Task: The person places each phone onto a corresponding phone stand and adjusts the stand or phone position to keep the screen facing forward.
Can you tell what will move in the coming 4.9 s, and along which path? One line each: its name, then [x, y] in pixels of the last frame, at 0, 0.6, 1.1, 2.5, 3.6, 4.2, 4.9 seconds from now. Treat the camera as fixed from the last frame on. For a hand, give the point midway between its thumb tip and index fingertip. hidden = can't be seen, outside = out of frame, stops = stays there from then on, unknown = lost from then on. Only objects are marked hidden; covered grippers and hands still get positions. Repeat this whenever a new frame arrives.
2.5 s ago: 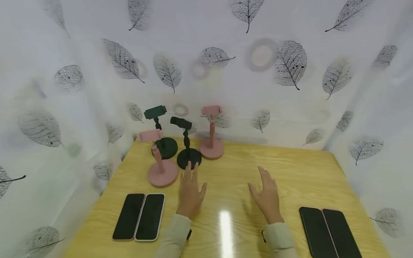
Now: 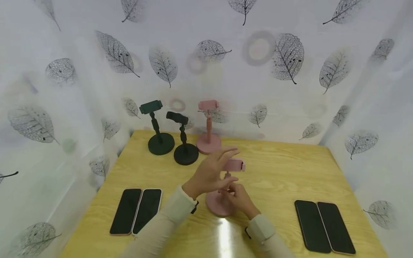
phone in white case: [148, 210] [148, 210] [148, 210] [148, 210] [156, 209] [162, 203] [167, 193]
left hand: [238, 165] [247, 167] [248, 166] [157, 204] [165, 198] [162, 201] [167, 188]

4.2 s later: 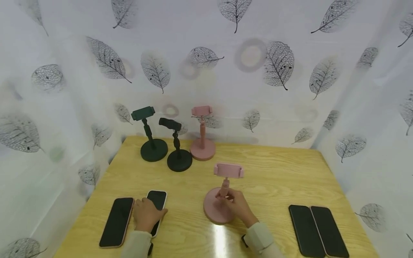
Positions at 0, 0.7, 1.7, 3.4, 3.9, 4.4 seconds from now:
pink phone stand: [225, 189] [224, 189] [224, 188] hidden hidden [227, 212]
phone in white case: [154, 211] [159, 201] [177, 191] [235, 171] stops
left hand: [155, 209] [160, 195] [178, 186] [235, 164] stops

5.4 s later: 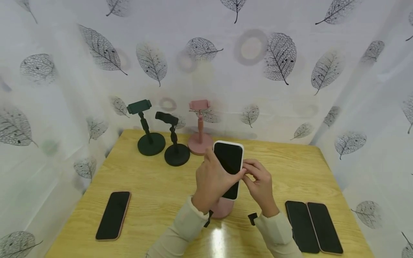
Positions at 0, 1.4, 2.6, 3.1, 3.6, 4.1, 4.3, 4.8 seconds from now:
pink phone stand: [223, 208] [220, 204] hidden hidden [233, 186] [247, 160] [250, 152] [253, 144]
black phone stand: [174, 138] [174, 138] [174, 138] [174, 138] [174, 140] [174, 143] [175, 149] [181, 162]
phone in white case: [228, 168] [225, 166] [224, 171] [239, 164] [249, 160] [264, 132] [266, 124] [269, 116]
left hand: [229, 162] [227, 162] [213, 172] [172, 155] [174, 136] [176, 141] [176, 147] [184, 160]

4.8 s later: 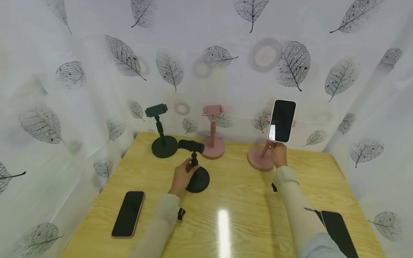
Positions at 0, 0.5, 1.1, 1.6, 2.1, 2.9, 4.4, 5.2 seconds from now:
black phone stand: [195, 164] [204, 177] [222, 189] [225, 190] [227, 190] [226, 187] stops
phone in pink case: [128, 214] [128, 214] [128, 214] [128, 214] [128, 214] [128, 214] [134, 209] [138, 206]
left hand: [197, 162] [207, 177] [225, 187] [224, 175] [241, 177] [244, 171] [133, 209] [136, 204]
right hand: [270, 141] [258, 160] [215, 191] [217, 193] [218, 187] stops

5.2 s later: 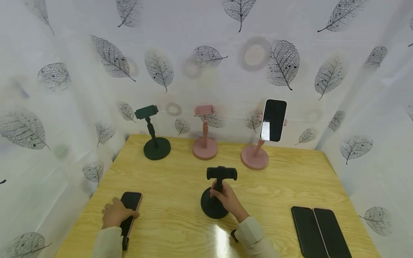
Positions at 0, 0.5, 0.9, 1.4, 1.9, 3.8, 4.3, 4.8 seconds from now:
black phone stand: [219, 188] [218, 188] [219, 188] [219, 188] [219, 188] hidden hidden [221, 211]
phone in pink case: [129, 211] [132, 210] [132, 209] [137, 201] [144, 190] [224, 177] stops
left hand: [127, 209] [130, 209] [133, 207] [137, 196] [145, 185] [225, 170] stops

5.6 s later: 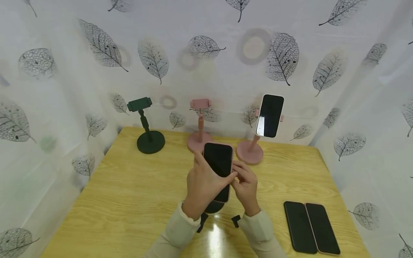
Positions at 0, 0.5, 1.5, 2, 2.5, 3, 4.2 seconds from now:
left hand: [220, 164] [218, 164] [219, 164] [219, 165] [218, 165] [217, 165] [213, 178]
right hand: [226, 170] [228, 173] [228, 172] [229, 174] [232, 172] [233, 172] [220, 186]

